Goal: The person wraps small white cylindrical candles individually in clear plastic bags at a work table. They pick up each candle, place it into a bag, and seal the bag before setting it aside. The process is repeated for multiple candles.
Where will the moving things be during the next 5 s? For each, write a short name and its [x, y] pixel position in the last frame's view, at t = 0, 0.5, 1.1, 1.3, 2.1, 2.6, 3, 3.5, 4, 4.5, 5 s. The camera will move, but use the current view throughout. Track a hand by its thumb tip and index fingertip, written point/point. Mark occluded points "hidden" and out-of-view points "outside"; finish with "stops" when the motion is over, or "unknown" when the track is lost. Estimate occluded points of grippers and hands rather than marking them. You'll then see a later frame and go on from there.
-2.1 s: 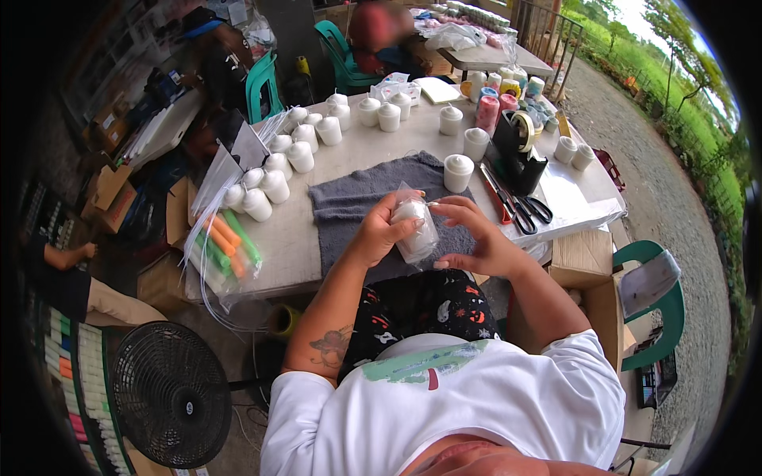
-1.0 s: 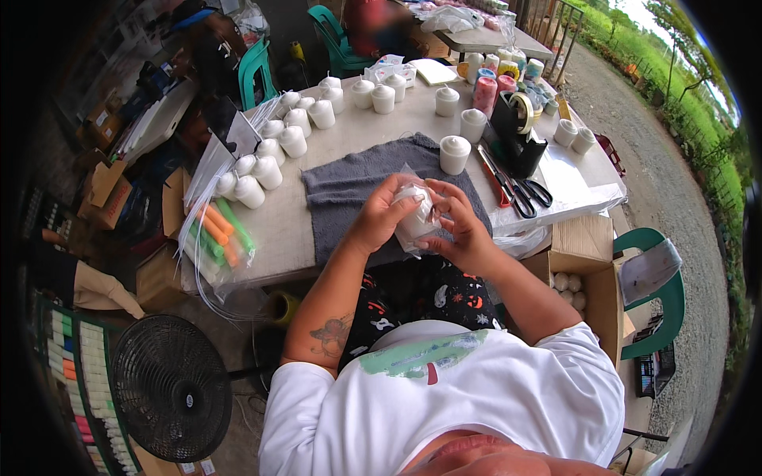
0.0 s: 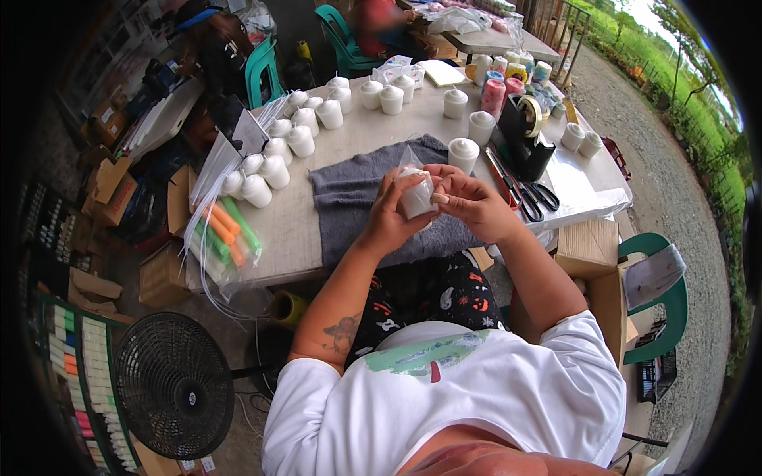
left hand: [435, 217]/[423, 178] [433, 217]/[423, 181] [428, 216]/[420, 186] [421, 211]/[406, 169] [410, 196]/[391, 153] [413, 188]/[395, 153] [409, 184]/[395, 150] [415, 189]/[395, 152] [415, 192]/[386, 153] [418, 190]/[418, 167] [417, 192]/[416, 182]
right hand: [442, 198]/[434, 196] [429, 212]/[426, 201] [419, 197]/[422, 179] [415, 186]/[423, 161] [543, 134]/[540, 134] [488, 169]/[479, 176] [418, 207]/[426, 187] [427, 195]/[431, 198] [398, 167]/[396, 156] [431, 197]/[423, 179] [545, 128]/[540, 135]

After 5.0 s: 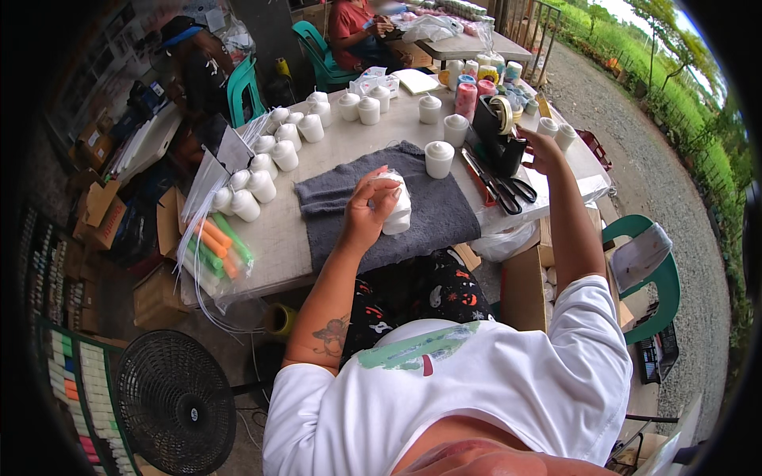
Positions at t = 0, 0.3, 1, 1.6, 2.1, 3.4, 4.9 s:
left hand: [397, 195]/[396, 186] [410, 220]/[395, 188] [423, 213]/[409, 187] [417, 215]/[390, 172] [416, 214]/[399, 183] [416, 212]/[359, 165] [375, 230]/[381, 194]
right hand: [518, 125]/[514, 132] [522, 154]/[521, 153] [387, 168]/[397, 175] [397, 187]/[416, 186] [514, 121]/[512, 134] [400, 180]/[415, 167] [417, 188]/[422, 200]

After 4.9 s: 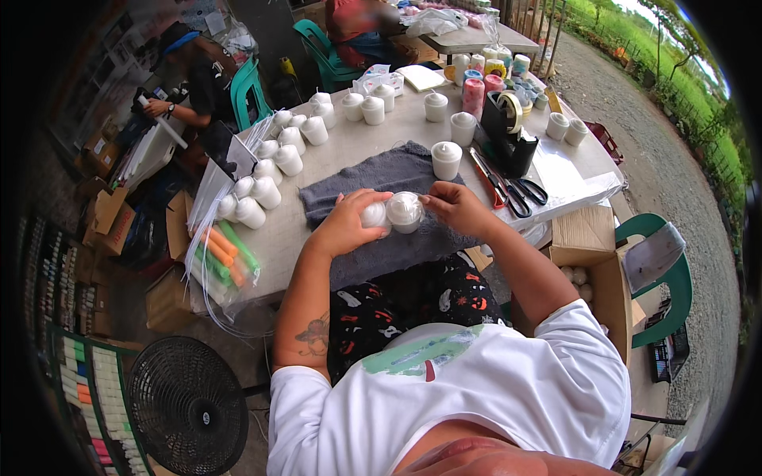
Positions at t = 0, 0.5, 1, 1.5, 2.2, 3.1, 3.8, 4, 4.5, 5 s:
white candles wrapped in clear plastic: [394, 213] [398, 214] [383, 218] [386, 230] [394, 217] [395, 218] [408, 216] [412, 217] [398, 205] [404, 209]
left hand: [384, 235]/[389, 198] [405, 243]/[407, 190] [390, 246]/[385, 198] [386, 256]/[396, 212] [392, 239]/[416, 210] [384, 244]/[413, 192] [406, 243]/[413, 200] [407, 245]/[416, 200] [409, 222]/[392, 180] [418, 234]/[395, 186]
right hand: [426, 191]/[431, 203] [428, 233]/[427, 207] [425, 218]/[425, 211] [413, 243]/[417, 239] [431, 219]/[436, 215] [531, 158]/[530, 160] [425, 233]/[440, 215] [429, 233]/[439, 206] [525, 123]/[522, 132] [518, 160]/[519, 161]

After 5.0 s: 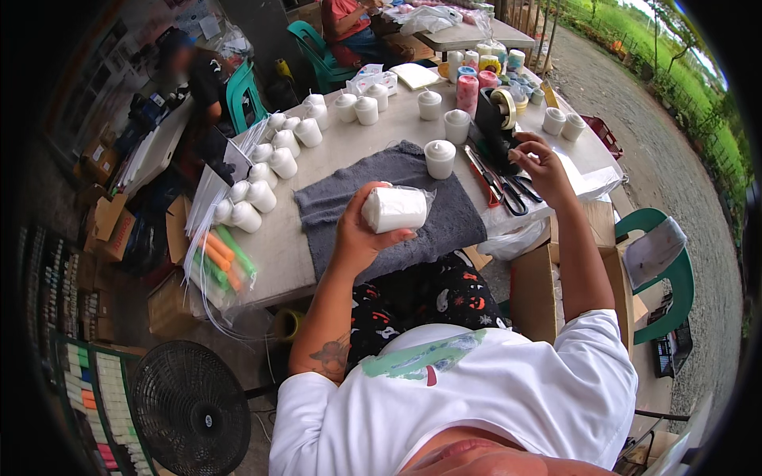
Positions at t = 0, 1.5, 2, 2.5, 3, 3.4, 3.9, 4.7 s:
white candles wrapped in clear plastic: [395, 209] [364, 231] [386, 254] [449, 215] [513, 255] [611, 308] [593, 305] hidden
left hand: [410, 235]/[387, 187] [379, 257]/[351, 207] [397, 279]/[374, 216] [450, 247]/[432, 173] [504, 280]/[514, 188] [506, 317]/[527, 272] [441, 422]/[551, 349] [370, 287]/[357, 264]
right hand: [512, 156]/[514, 157] [434, 203]/[428, 193] [413, 258]/[390, 221] [465, 258]/[465, 177] [514, 288]/[515, 226] [608, 305]/[617, 300] [579, 299]/[602, 293] [369, 216]/[361, 194]

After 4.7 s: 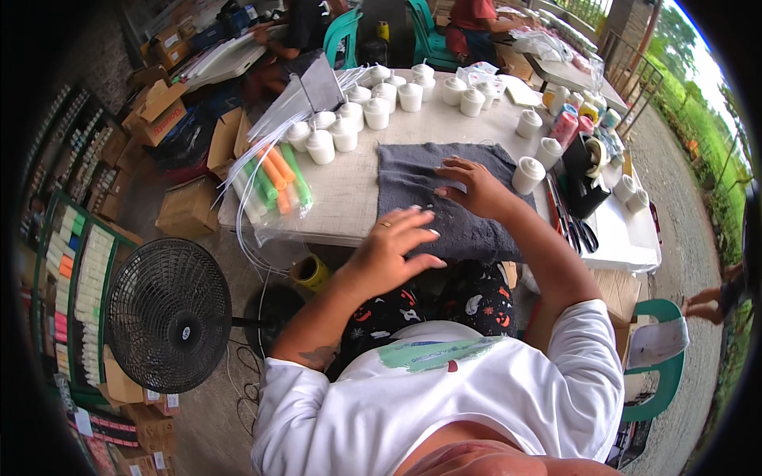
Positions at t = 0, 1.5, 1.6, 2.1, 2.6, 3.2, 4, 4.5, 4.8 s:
clear plastic bag: hidden [604, 223] [617, 211] [442, 195] [450, 175] [463, 173] [407, 166] [434, 170] [438, 176]
left hand: [430, 265]/[427, 238] [421, 228]/[414, 196] [420, 227]/[413, 195] [422, 196]/[426, 182] [424, 176]/[423, 185] [462, 185]/[457, 177] [409, 163]/[412, 169] [416, 157]/[417, 157] [428, 165]/[425, 165]
right hand: [445, 198]/[443, 175] [612, 226]/[612, 226] [625, 219]/[622, 219] [467, 223]/[463, 202] [483, 182]/[478, 199] [451, 200]/[460, 195] [482, 184]/[495, 157] [480, 126]/[494, 99] [476, 124]/[493, 91]

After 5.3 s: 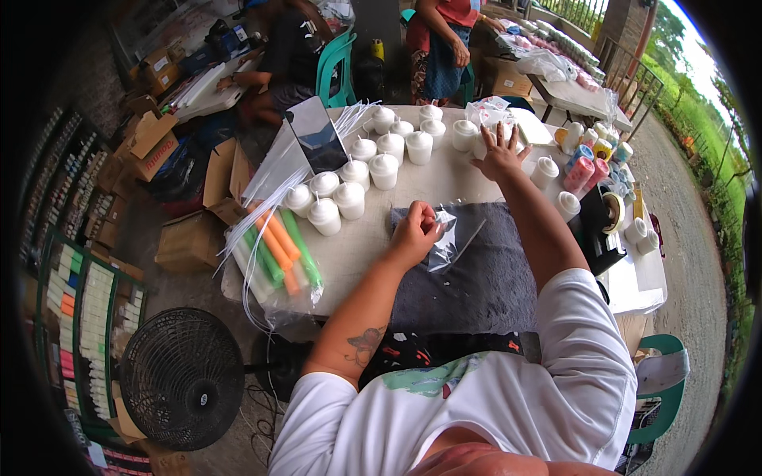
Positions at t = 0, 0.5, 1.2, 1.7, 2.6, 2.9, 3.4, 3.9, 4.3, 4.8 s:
clear plastic bag: [451, 238] [437, 244] [458, 234] [479, 245] [476, 250] [483, 247] [493, 249] [508, 257] [510, 255] [495, 263]
white cylindrical candle: [383, 171] [386, 165] [522, 249] [516, 290] [520, 297] [535, 294] [524, 278] [530, 285] [532, 268] [513, 290]
left hand: [443, 224]/[436, 220] [444, 229]/[447, 220] [434, 220]/[434, 208] [490, 249]/[494, 230] [472, 269]/[497, 228] [464, 253]/[488, 215] [483, 260]/[494, 213] [483, 250]/[508, 220] [496, 278]/[492, 268] [470, 265]/[470, 238]
right hand: [473, 160]/[480, 125] [380, 183]/[386, 149] [510, 252]/[527, 221] [511, 282]/[537, 235] [496, 291]/[524, 256] [518, 281]/[548, 238] [501, 273]/[531, 252] [509, 279]/[531, 247] [514, 267]/[541, 231] [496, 296]/[527, 259]

